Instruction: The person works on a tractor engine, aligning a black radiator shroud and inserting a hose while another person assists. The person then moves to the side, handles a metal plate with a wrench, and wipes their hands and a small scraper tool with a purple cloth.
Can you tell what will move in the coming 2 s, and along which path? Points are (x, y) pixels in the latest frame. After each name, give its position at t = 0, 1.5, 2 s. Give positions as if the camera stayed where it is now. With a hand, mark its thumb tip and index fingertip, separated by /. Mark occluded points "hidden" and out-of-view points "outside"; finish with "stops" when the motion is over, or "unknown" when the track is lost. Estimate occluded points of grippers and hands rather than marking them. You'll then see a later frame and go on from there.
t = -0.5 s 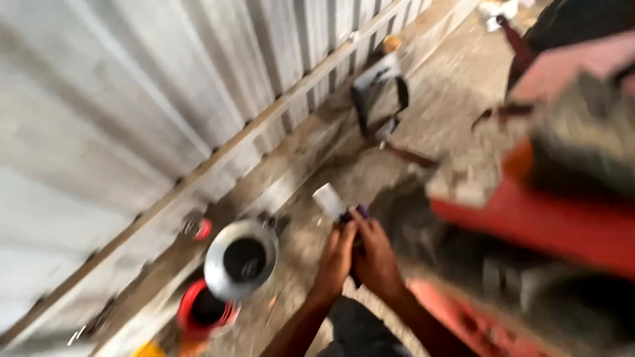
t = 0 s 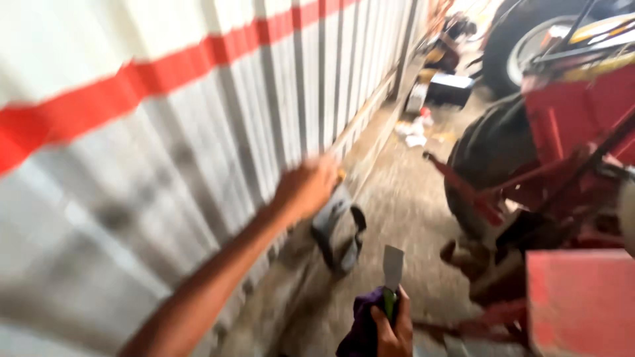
metal scraper with green handle: (392, 281) (374, 52) (387, 85)
purple cloth: (364, 319) (363, 71) (371, 104)
left hand: (331, 174)/(327, 174) outside outside
right hand: (376, 305)/(391, 283) (368, 75)/(379, 55) (377, 105)/(392, 89)

